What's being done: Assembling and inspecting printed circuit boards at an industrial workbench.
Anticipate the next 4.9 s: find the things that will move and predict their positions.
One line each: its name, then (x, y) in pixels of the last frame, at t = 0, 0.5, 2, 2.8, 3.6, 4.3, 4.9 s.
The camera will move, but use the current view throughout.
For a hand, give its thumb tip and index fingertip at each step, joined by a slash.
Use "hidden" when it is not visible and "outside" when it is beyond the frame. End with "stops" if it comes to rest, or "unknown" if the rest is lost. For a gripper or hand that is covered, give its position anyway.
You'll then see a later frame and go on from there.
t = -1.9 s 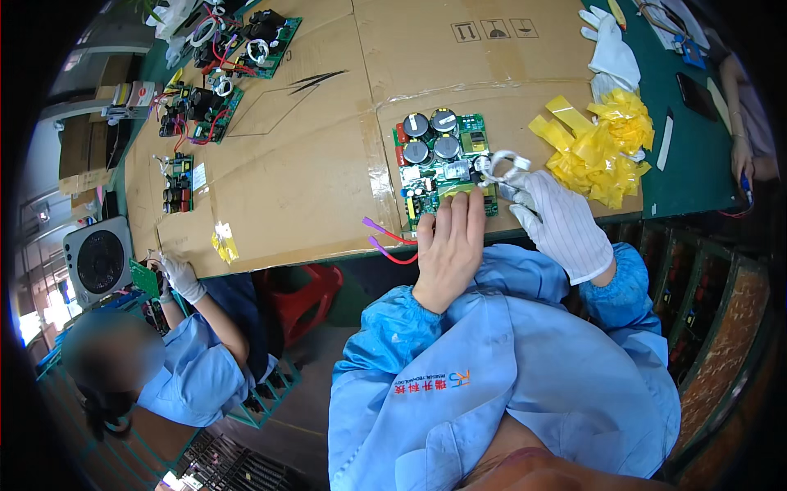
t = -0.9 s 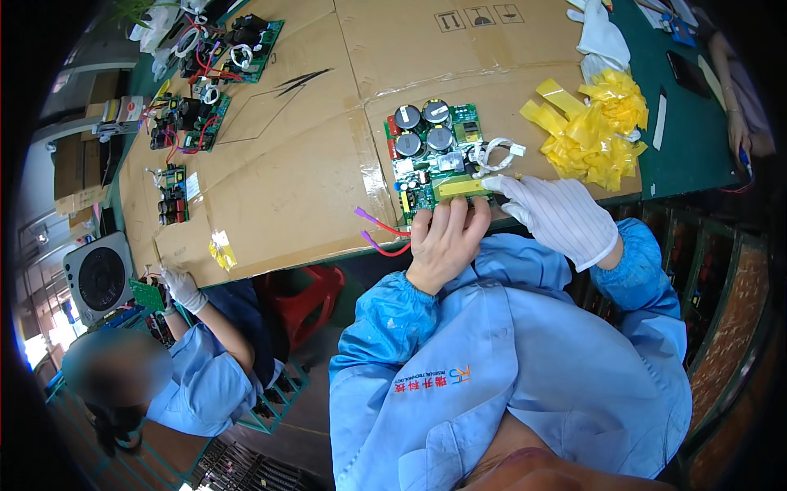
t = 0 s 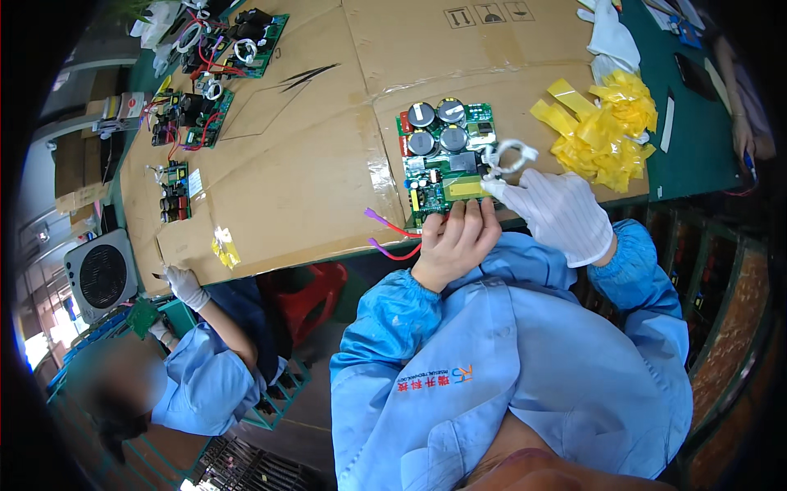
square green circuit board with capacitors and wires: (450, 160) (454, 158) (460, 162) (461, 165) stops
left hand: (476, 217)/(486, 203) (495, 227)/(496, 202) (485, 165)/(477, 120) (484, 161)/(478, 118) (479, 137)/(476, 87) (481, 123)/(465, 106) (470, 100)/(469, 84)
right hand: (524, 204)/(492, 181) (638, 166)/(635, 137) (526, 195)/(505, 173) (557, 177)/(532, 155) (528, 163)/(528, 153) (525, 166)/(510, 143) (515, 159)/(490, 125)

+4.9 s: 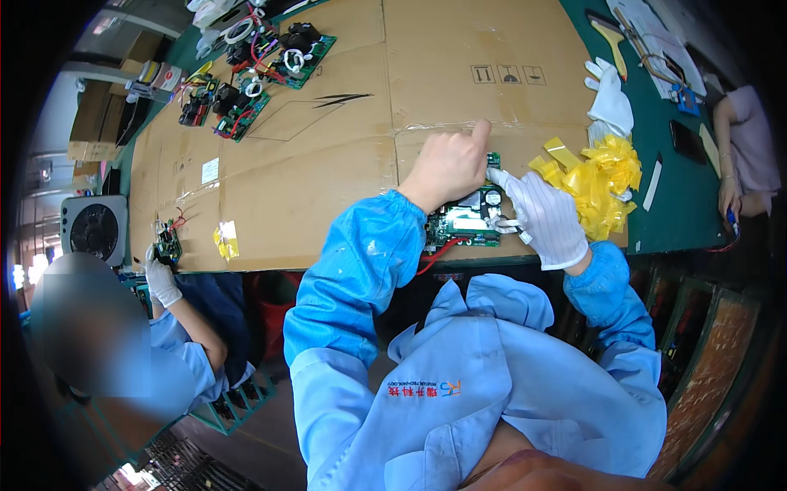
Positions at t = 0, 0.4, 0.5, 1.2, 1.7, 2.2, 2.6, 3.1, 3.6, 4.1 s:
square green circuit board with capacitors and wires: (465, 206) (458, 200) (458, 200) (405, 103) (414, 27) (345, 3) (337, 8) stops
flat metal scraper blade: hidden hidden hidden hidden (538, 213) (518, 217) (500, 221) hidden hidden hidden
large orange tray with green metal frame: (701, 387) (701, 387) (701, 387) (701, 387) (701, 387) (701, 387) (701, 387) (701, 387) (701, 387) (657, 460)
left hand: (480, 148)/(482, 134) (450, 115)/(460, 116) (436, 112)/(447, 112) (394, 107)/(409, 103) (388, 9)/(368, 14) outside outside (191, 199)/(160, 61) (722, 307)/(726, 296) (710, 278)/(701, 278)
right hand: (511, 205)/(494, 172) (615, 193)/(613, 164) (611, 214)/(609, 189) (560, 214)/(568, 182) (538, 220)/(542, 193) (508, 229)/(524, 203) (492, 233)/(516, 205) (600, 329)/(625, 322) outside/(593, 477) outside/(593, 481)

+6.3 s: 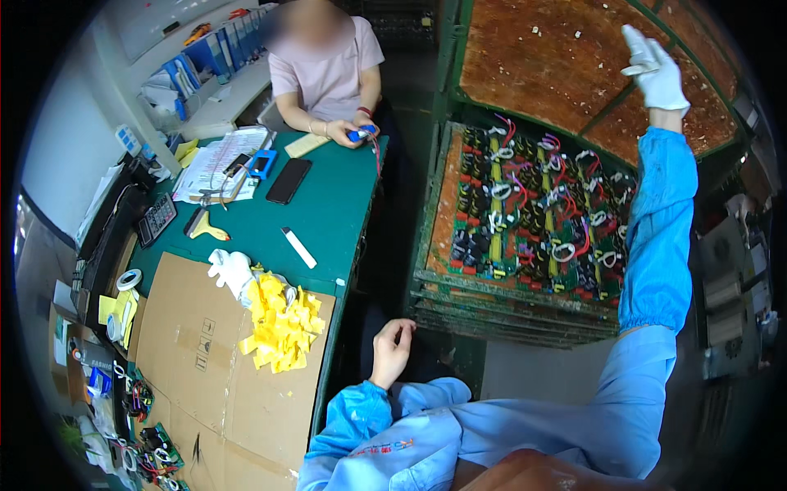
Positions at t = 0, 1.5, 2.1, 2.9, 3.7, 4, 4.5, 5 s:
large orange tray with green metal frame: (578, 68) (590, 88) stops
long green circuit board with capacitors and wires: (536, 252) (542, 242) (571, 236) (554, 243) (571, 264) (574, 270) (559, 238) (213, 268)
long green circuit board with capacitors and wires: (483, 239) (487, 244) (490, 235) (502, 215) (468, 263) (463, 270) (472, 269) hidden
left hand: (416, 324)/(420, 324) (487, 254)/(484, 241) (481, 255)/(483, 237) (483, 230)/(482, 223) (445, 288)/(452, 276) (444, 298)/(451, 285) (459, 295)/(460, 281) (458, 318)/(465, 289)
right hand: (679, 58)/(660, 37) (523, 268)/(529, 242) (603, 227)/(592, 215) (582, 250)/(572, 240) (603, 288)/(605, 267) (621, 293)/(611, 273) (604, 260)/(595, 236) (203, 234)/(196, 223)

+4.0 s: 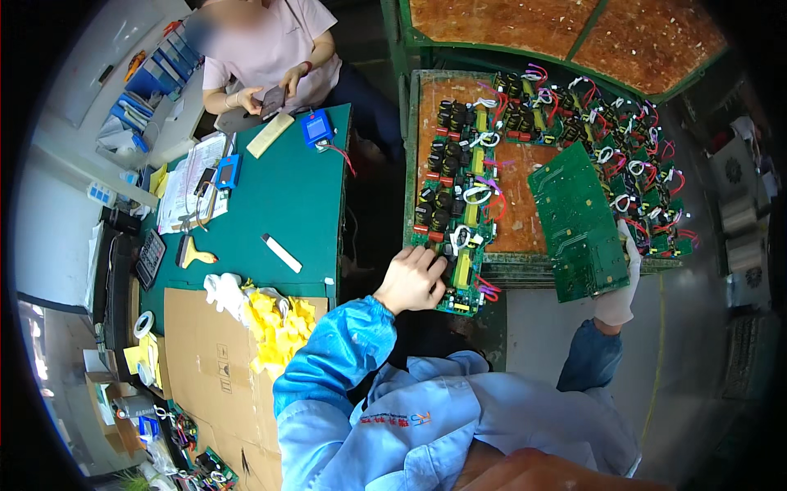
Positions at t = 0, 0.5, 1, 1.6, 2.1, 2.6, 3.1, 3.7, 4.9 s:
long green circuit board with capacitors and wires: (578, 223) (553, 196) (200, 314) (185, 336) (198, 345) stops
long green circuit board with capacitors and wires: (450, 245) (461, 242) hidden hidden (458, 263) (455, 253) (444, 247) (453, 340) (286, 460)
long green circuit board with capacitors and wires: (465, 140) (465, 140) (465, 140) (465, 140) (465, 140) (466, 134) (462, 142) (485, 237) hidden
left hand: (436, 278)/(441, 263) (453, 270)/(451, 256) (455, 297)/(455, 268) (463, 293)/(460, 273) (449, 306)/(451, 277) (455, 276)/(448, 259) (411, 297)/(422, 280) (380, 362)/(392, 361) (305, 474)/(297, 475)
right hand: (634, 249)/(621, 223) (610, 220)/(596, 190) (176, 294)/(168, 283) (200, 364)/(185, 357) (429, 180)/(417, 163) (423, 160)/(438, 144) (464, 120)/(455, 123) (584, 224)/(548, 191) (304, 300)/(283, 299)

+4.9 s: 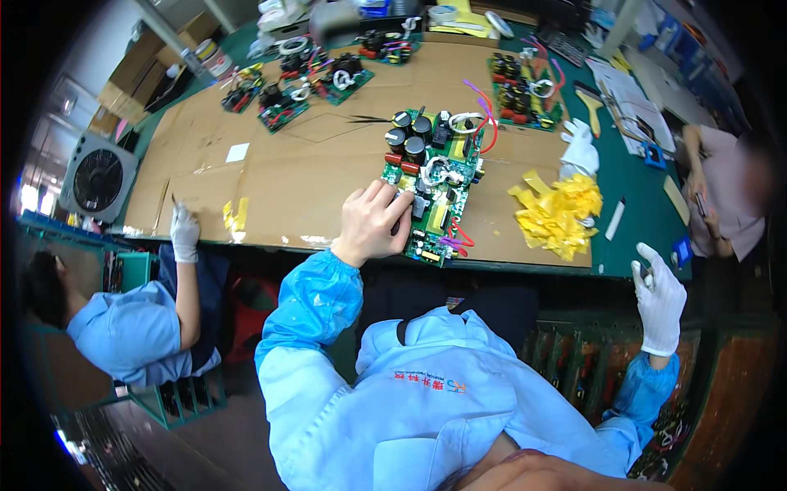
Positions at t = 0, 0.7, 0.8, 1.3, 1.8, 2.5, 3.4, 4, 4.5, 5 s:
flat metal scraper blade: hidden (480, 217) (504, 207) (485, 213) (466, 219) (515, 212) (507, 218) (503, 220) (516, 228) (480, 218)
long green circuit board with capacitors and wires: (430, 187) (410, 188) (411, 192) (381, 189) (364, 188) (371, 201) (374, 201) (378, 175) (391, 161) (417, 173)
left hand: (405, 207)/(409, 198) (405, 218)/(405, 202) (399, 224)/(403, 207) (341, 188)/(352, 164) (372, 233)/(377, 207) (371, 250)/(363, 187) (374, 252)/(370, 229) (390, 162)/(373, 166) (411, 113)/(402, 136) (402, 126)/(412, 132)
right hand: (640, 265)/(646, 248) (460, 217)/(452, 199) (482, 200)/(472, 196) (453, 188)/(452, 173) (457, 187)/(435, 190) (498, 207)/(485, 208) (488, 211)/(473, 209) (488, 215)/(472, 209) (502, 221)/(486, 216) (476, 233)/(487, 214)

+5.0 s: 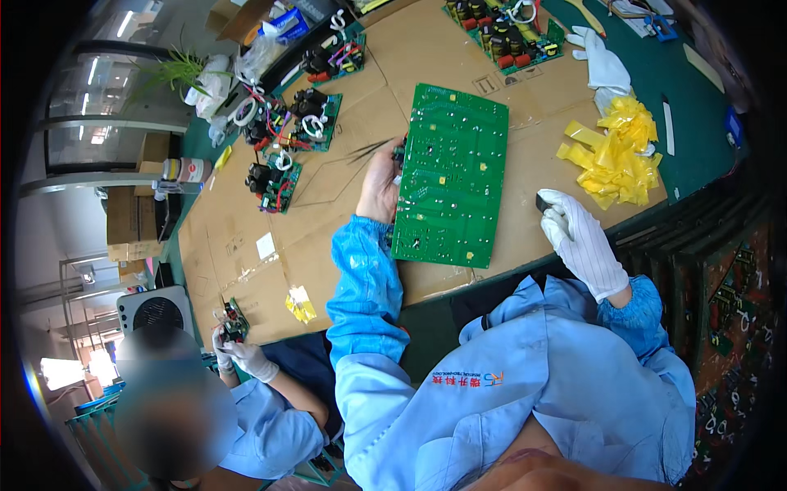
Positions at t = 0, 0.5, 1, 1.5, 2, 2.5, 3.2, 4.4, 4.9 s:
flat metal scraper blade: (542, 204) (497, 247) (492, 266) hidden hidden hidden (442, 229) hidden (463, 193)
long green circuit board with capacitors and wires: (450, 176) (466, 179) stops
right hand: (545, 223)/(547, 195) (511, 258)/(497, 230) (509, 278)/(493, 253) (508, 278)/(480, 251) (508, 279)/(481, 250) (504, 254)/(487, 234) (454, 239)/(430, 215) (450, 204)/(434, 190) (474, 200)/(451, 177)

